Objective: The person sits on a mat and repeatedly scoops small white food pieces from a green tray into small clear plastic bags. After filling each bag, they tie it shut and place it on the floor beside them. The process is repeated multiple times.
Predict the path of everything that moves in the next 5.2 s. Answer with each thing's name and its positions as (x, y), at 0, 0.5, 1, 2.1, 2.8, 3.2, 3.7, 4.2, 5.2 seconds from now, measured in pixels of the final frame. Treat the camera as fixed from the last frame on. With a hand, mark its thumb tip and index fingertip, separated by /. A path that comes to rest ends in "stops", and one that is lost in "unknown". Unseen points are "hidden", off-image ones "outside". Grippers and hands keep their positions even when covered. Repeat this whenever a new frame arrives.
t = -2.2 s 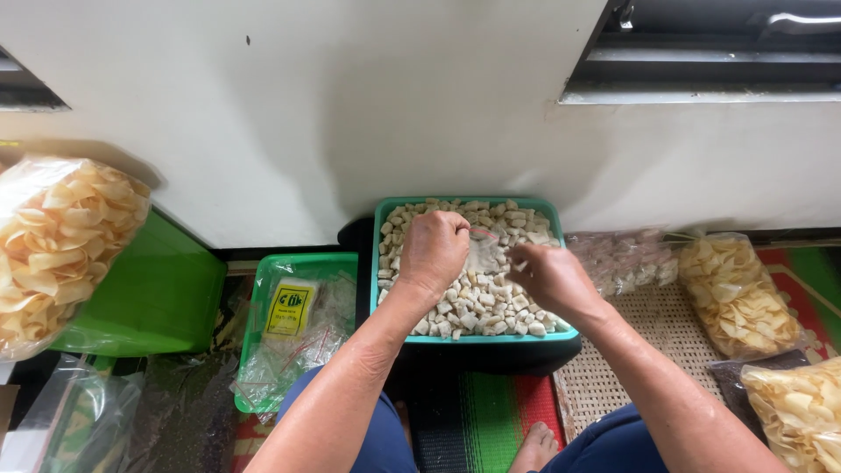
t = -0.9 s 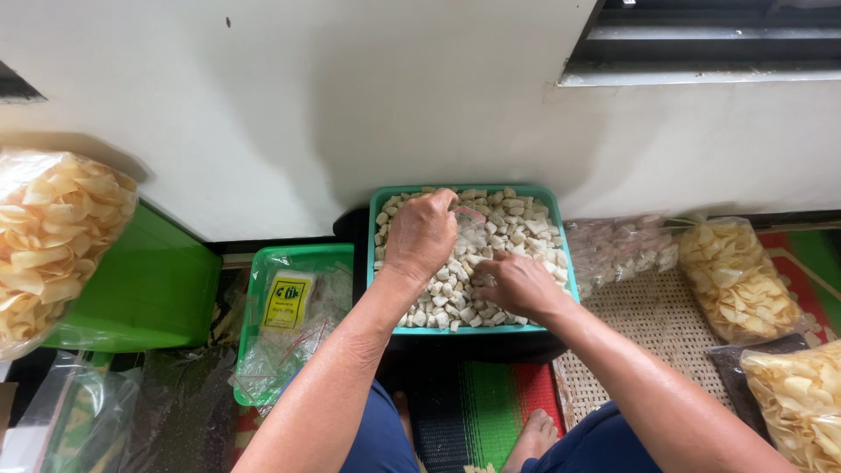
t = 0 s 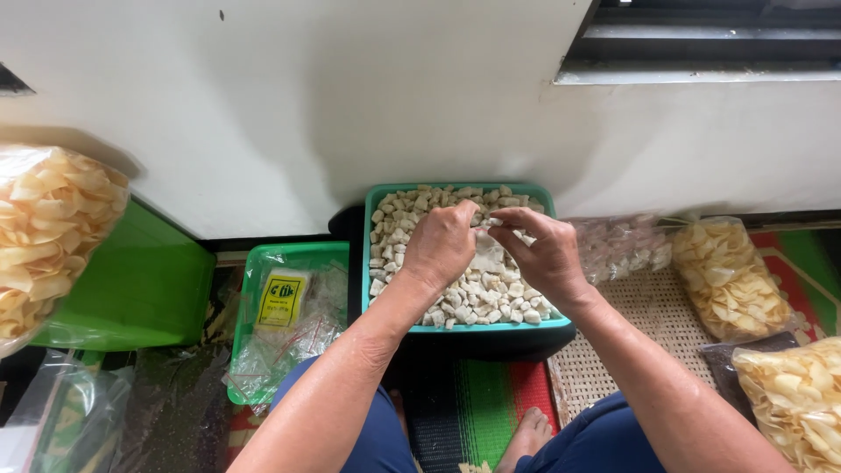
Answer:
small white food piece: hidden hidden (523, 253) (481, 232) hidden hidden hidden hidden hidden
left hand: (469, 231)/(478, 219) (464, 228)/(475, 219) (458, 221)/(464, 210) (465, 229)/(470, 234) (458, 225)/(463, 231) (456, 225)/(462, 231) (471, 232)/(478, 233) (462, 221)/(472, 220) (471, 231)/(480, 231)
right hand: (489, 230)/(492, 212) (491, 237)/(486, 219) (519, 268)/(525, 245) (492, 237)/(486, 216) (517, 292)/(521, 282) (505, 271)/(507, 268) (498, 240)/(498, 230) (520, 288)/(525, 276) (501, 238)/(493, 221)

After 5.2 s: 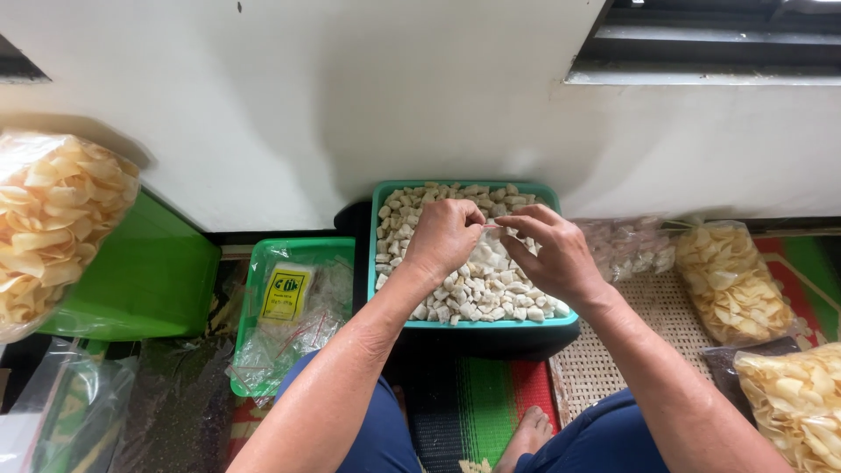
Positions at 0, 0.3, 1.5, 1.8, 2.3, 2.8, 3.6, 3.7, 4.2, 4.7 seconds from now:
small clear zip bag with white pieces: (489, 248) (492, 249) (507, 224) (507, 221) (504, 229) (505, 230) (508, 228) (507, 230) (504, 235) (513, 241)
left hand: (477, 228)/(486, 228) (479, 231)/(487, 231) (506, 233)/(501, 231) (509, 247)/(499, 234) (512, 228)/(504, 233) (507, 232)/(504, 220) (512, 238)/(509, 224) (514, 240)/(508, 228) (513, 227)/(513, 228) (507, 234)/(509, 232)
right hand: (507, 236)/(499, 218) (505, 252)/(491, 240) (511, 230)/(512, 226) (520, 217)/(523, 216) (521, 227)/(515, 223) (512, 231)/(518, 223) (518, 225)/(519, 215) (517, 227)/(514, 217) (518, 226)/(514, 214) (527, 216)/(526, 213)

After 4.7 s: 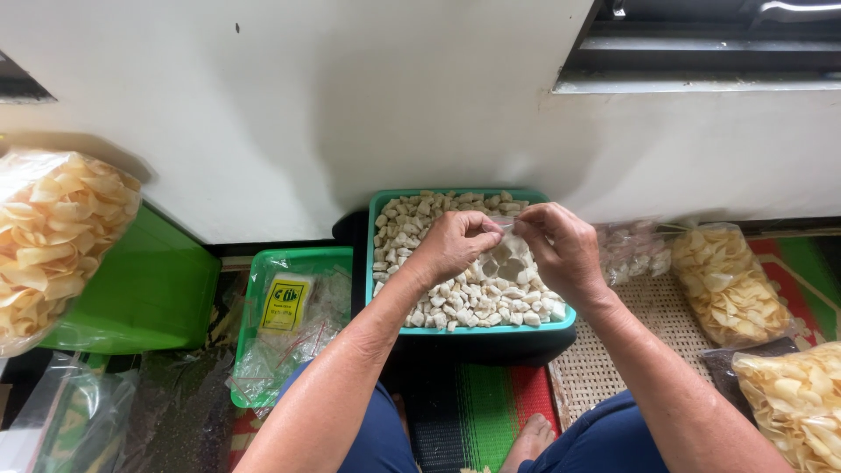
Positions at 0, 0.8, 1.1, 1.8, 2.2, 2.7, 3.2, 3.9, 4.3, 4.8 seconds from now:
small clear zip bag with white pieces: (506, 247) (492, 255) (486, 255) (482, 257) (487, 257) (492, 264) (490, 262) (501, 240) (504, 233) (507, 240)
small white food piece: hidden hidden hidden (516, 262) (524, 231) (497, 249) hidden hidden hidden hidden
left hand: (500, 240)/(502, 238) (489, 240)/(491, 242) (476, 239)/(486, 240) (469, 240)/(481, 238) (475, 241)/(487, 242) (484, 247)/(498, 246) (482, 243)/(495, 238) (510, 245)/(512, 235) (513, 259)/(504, 241) (508, 225)/(507, 213)
right hand: (519, 222)/(518, 219) (500, 247)/(496, 243) (505, 246)/(500, 228) (523, 284)/(521, 277) (521, 238)/(525, 224) (502, 251)/(502, 239) (496, 261)/(495, 251) (517, 233)/(519, 211) (521, 223)/(523, 215) (524, 220)/(524, 219)

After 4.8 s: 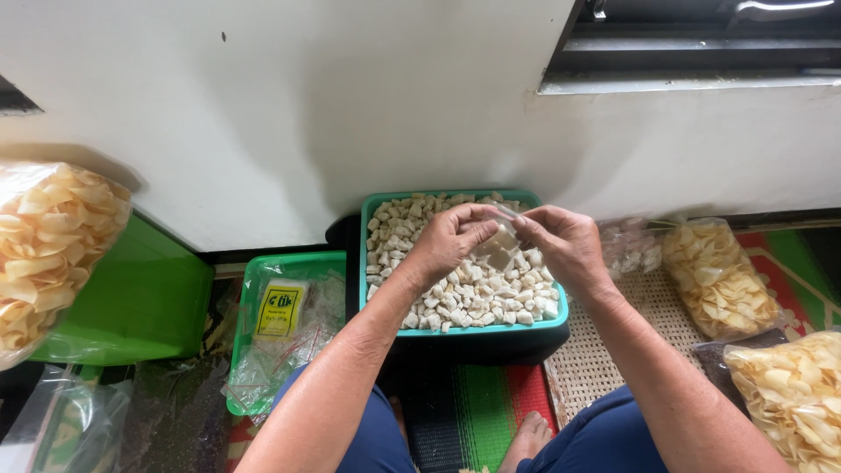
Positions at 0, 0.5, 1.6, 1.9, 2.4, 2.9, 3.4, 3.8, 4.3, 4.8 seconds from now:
small clear zip bag with white pieces: (498, 239) (490, 252) (584, 244) (626, 285) (607, 286) (590, 290) (591, 286) (589, 289) (591, 283) (587, 281)
left hand: (498, 224)/(497, 212) (500, 226)/(499, 223) (471, 191)/(475, 183) (348, 307)/(353, 282) (344, 288)/(334, 257) (315, 319)/(302, 279) (311, 328)/(301, 283) (304, 335)/(320, 325) (331, 318)/(311, 272) (335, 308)/(317, 266)
right hand: (514, 220)/(513, 218) (501, 230)/(500, 225) (603, 225)/(602, 227) (650, 279)/(643, 281) (615, 277)/(601, 287) (581, 291)/(594, 281) (583, 282)/(596, 284) (586, 285)/(581, 297) (589, 278)/(585, 292) (581, 277)/(582, 295)

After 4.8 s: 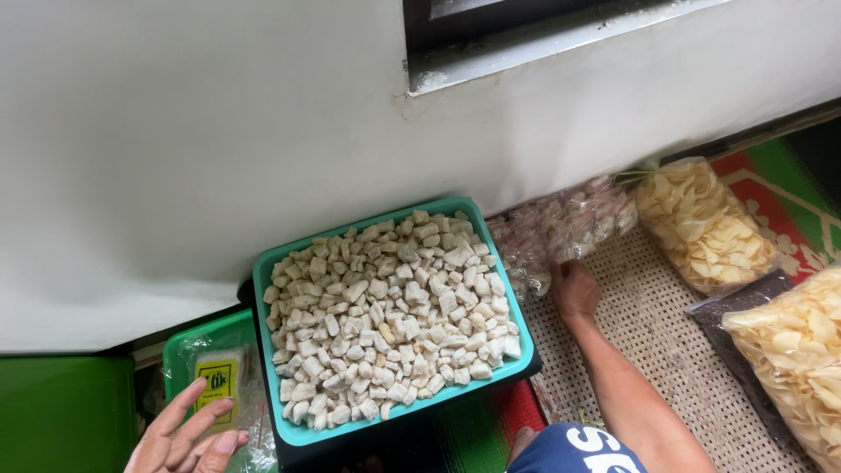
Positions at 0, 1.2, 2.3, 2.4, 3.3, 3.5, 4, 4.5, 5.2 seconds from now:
small clear empty zip bag: hidden hidden hidden hidden (276, 409) (256, 417) (219, 421) (257, 448) (220, 445)
left hand: (231, 437)/(202, 380) outside/(133, 460) (267, 436)/(241, 428) (279, 420)/(248, 412) (269, 406)/(262, 406) (240, 416)/(243, 417) (188, 435)/(190, 429) (240, 449)/(243, 427) (179, 435)/(171, 441)
right hand: (551, 261)/(556, 279) (436, 355)/(440, 316) (491, 405)/(488, 383) (492, 403)/(489, 380) (499, 391)/(500, 371) (498, 395)/(495, 371) (485, 405)/(480, 381) (484, 410)/(476, 384) (397, 448)/(388, 397)

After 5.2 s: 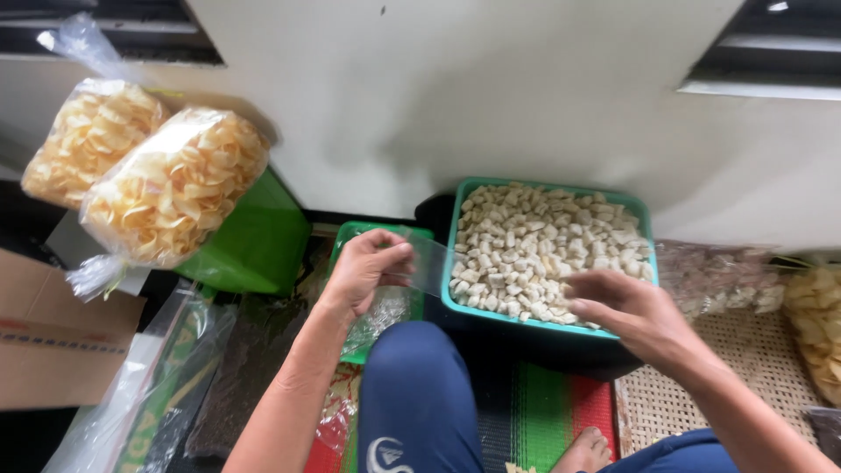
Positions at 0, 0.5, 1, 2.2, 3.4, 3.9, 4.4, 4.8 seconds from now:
small clear empty zip bag: (428, 267) (582, 238) (601, 246) (588, 248) (590, 255) (584, 260) (570, 255) (566, 253)
left hand: (411, 247)/(403, 249) (576, 220)/(575, 224) (599, 236)/(595, 235) (588, 240)/(597, 196) (585, 246)/(578, 257) (574, 249)/(573, 264) (560, 238)/(562, 248) (554, 233)/(557, 244)
right hand: (572, 306)/(564, 282) (615, 240)/(611, 233) (619, 237)/(615, 229) (602, 246)/(593, 241) (604, 255)/(601, 245) (605, 256)/(579, 260) (564, 289)/(581, 289) (590, 239)/(596, 232)

